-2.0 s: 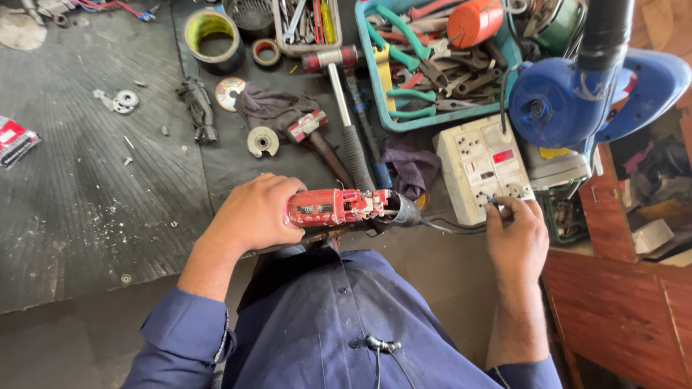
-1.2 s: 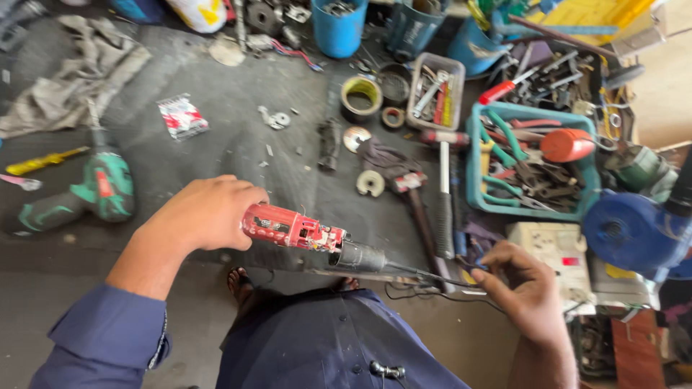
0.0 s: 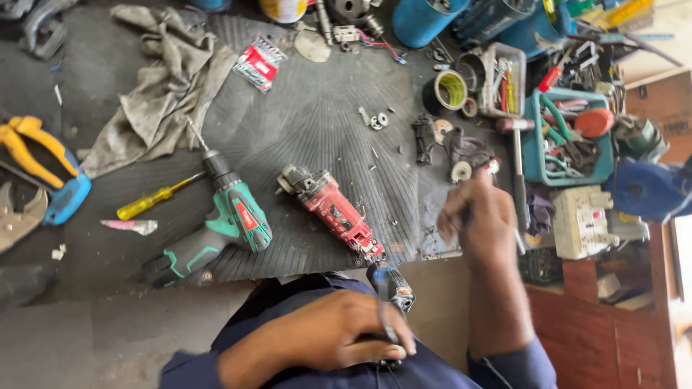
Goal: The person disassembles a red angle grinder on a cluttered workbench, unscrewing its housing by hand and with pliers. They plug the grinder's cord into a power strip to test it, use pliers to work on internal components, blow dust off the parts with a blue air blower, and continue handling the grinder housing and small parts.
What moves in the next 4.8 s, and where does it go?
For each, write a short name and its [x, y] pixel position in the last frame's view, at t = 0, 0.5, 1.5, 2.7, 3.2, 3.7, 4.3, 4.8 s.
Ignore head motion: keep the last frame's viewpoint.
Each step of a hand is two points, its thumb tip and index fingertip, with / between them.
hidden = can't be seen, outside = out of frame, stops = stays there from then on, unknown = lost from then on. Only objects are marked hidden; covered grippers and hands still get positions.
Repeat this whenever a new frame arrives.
red angle grinder: [333, 212] [352, 215] [401, 217] [370, 220] [374, 219] [415, 217] [395, 221] [395, 221]
black grinder power cord: [387, 322] [298, 323] [173, 136] [179, 178] stops
yellow-handled long-nose pliers: [24, 140] [24, 140] [24, 140] [17, 129] [37, 125] [473, 225] [577, 114] [585, 110]
left hand: [398, 356]/[404, 346] [326, 334]/[339, 323] [173, 87]/[188, 85] [77, 133]/outside [68, 99]/[56, 95] [386, 256]/[390, 205] [376, 249]/[378, 224] [392, 250]/[392, 228]
right hand: [455, 189]/[439, 210] [326, 214]/[329, 158] [403, 229]/[423, 195] [373, 233]/[378, 219] [374, 241]/[381, 230] [487, 220]/[469, 201] [589, 138]/[605, 132] [625, 133]/[622, 135]

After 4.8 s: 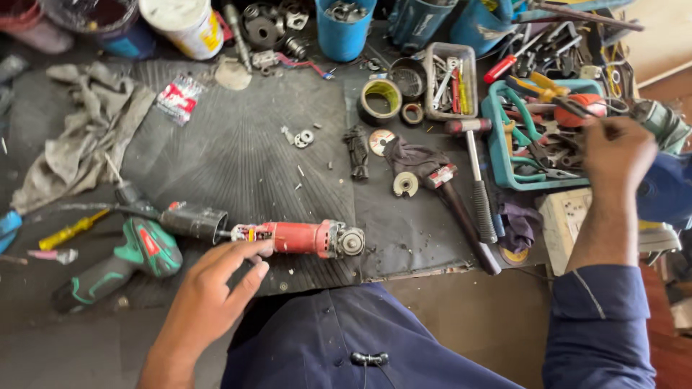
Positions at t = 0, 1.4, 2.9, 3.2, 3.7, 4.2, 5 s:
red angle grinder: [294, 238] [294, 238] [272, 242] [261, 246] [247, 250] stops
yellow-handled long-nose pliers: [549, 93] [539, 113] stops
green-handled cutting pliers: [523, 124] [538, 134] [257, 300] [265, 302] [268, 298] [270, 296] [276, 296]
left hand: [261, 270]/[262, 245] [255, 280]/[256, 255] [240, 315]/[259, 293] [241, 316]/[268, 296] [239, 308]/[268, 296] [242, 308]/[266, 311] [250, 319]/[273, 317]
right hand: [584, 113]/[586, 116] [548, 149]/[565, 141] [271, 247]/[269, 241] [259, 246]/[257, 245] [241, 241]/[241, 241] [246, 243]/[246, 243] [248, 243]/[246, 241]

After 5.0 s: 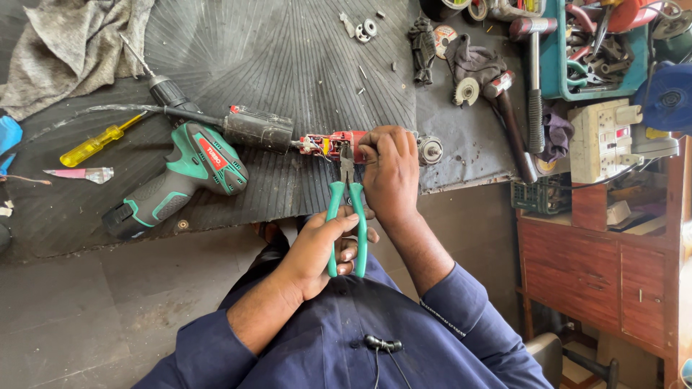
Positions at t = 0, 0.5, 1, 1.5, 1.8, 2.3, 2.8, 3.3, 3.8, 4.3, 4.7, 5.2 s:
red angle grinder: [357, 147] [357, 147] [360, 149] [360, 149] [363, 150] [365, 148] [362, 147] [368, 150] [364, 162] [367, 158] [361, 162] [357, 160]
black grinder power cord: [128, 107] [128, 107] [128, 107] [128, 107] [128, 107] [128, 107] [128, 107] [128, 107] [156, 130] [153, 167] stops
green-handled cutting pliers: [346, 200] [346, 199] [348, 199] [348, 199] [348, 199] [337, 221] [298, 215] [295, 211] [305, 210] [321, 223] [324, 226] [334, 218]
left hand: [353, 217]/[370, 214] [353, 214]/[370, 213] [353, 214]/[370, 215] [355, 213]/[367, 218] [356, 216]/[366, 219] [349, 242]/[363, 222] [316, 238]/[332, 214] [313, 234]/[321, 203] [321, 237]/[336, 213] [329, 252]/[349, 228] [330, 257]/[353, 234] [346, 246]/[367, 223]
right hand: [358, 136]/[362, 133] [358, 136]/[362, 133] [360, 136]/[364, 133] [361, 135]/[364, 132] [367, 135]/[371, 132] [383, 134]/[391, 98] [358, 164]/[348, 143] [433, 124]/[425, 141] [419, 183]/[428, 154] [364, 182]/[374, 150] [353, 186]/[354, 173] [355, 175]/[357, 161]

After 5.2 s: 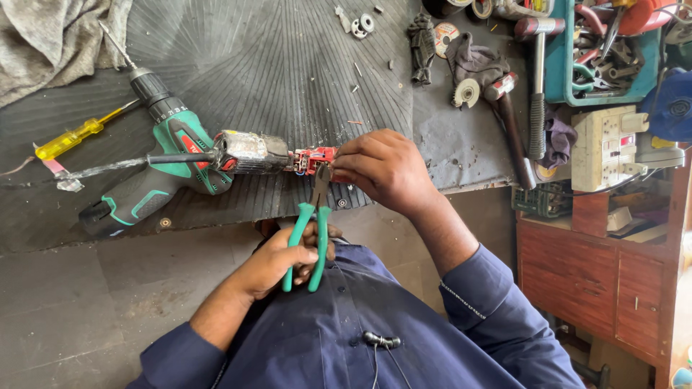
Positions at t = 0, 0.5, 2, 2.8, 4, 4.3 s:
green-handled cutting pliers: [313, 223] [314, 223] [311, 222] [315, 223] [290, 198] [290, 194]
left hand: [323, 252]/[348, 229] [323, 255]/[350, 232] [315, 237]/[334, 242] [326, 238]/[339, 244] [292, 221]/[295, 194] [295, 217]/[297, 190]
right hand: [336, 179]/[338, 165] [342, 170]/[339, 160] [344, 171]/[337, 160] [348, 156]/[344, 140] [340, 179]/[329, 157] [343, 178]/[328, 138]

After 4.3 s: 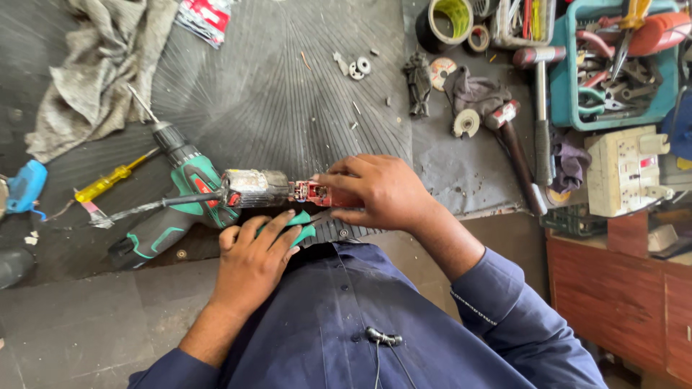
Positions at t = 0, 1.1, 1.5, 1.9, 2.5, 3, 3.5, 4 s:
red angle grinder: [337, 194] [346, 164] [347, 164] [326, 179] [293, 175] stops
green-handled cutting pliers: [296, 226] [305, 210] stops
thin blue-handled file: hidden outside outside outside outside [90, 38] [33, 108] [261, 252]
left hand: [297, 251]/[297, 227] outside outside outside [75, 40]/[68, 24] [78, 37]/[84, 26] [34, 141]/[38, 114] [233, 270]/[245, 249]
right hand: [338, 217]/[322, 181] [353, 182]/[351, 152] [367, 218]/[370, 207] [272, 198]/[268, 177] [75, 98]/outside [103, 90]/outside [96, 98]/outside [282, 252]/[281, 232]

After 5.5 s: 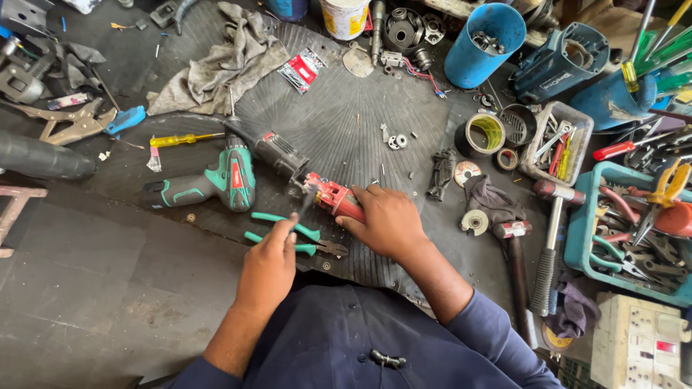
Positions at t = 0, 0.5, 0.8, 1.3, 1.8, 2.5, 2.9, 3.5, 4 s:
red angle grinder: [348, 205] [345, 213] [343, 214] [348, 215] [346, 215] [342, 211] [330, 208] [295, 193] [284, 197]
thin blue-handled file: [302, 211] [308, 214] [293, 216] [304, 201] [298, 202] [303, 204] [289, 204] [254, 216] [279, 209]
left hand: [292, 235]/[292, 216] [293, 236]/[296, 218] [274, 233]/[277, 220] [281, 205]/[278, 203] [286, 210]/[276, 211] [292, 213]/[280, 214] [271, 217]/[262, 217] [249, 226]/[238, 223] [253, 200]/[248, 200]
right hand: [341, 221]/[355, 186] [337, 235]/[355, 202] [335, 239]/[351, 204] [334, 239]/[350, 202] [333, 240]/[348, 201] [332, 239]/[346, 200] [333, 241]/[341, 203] [326, 238]/[336, 198] [317, 239]/[331, 195]

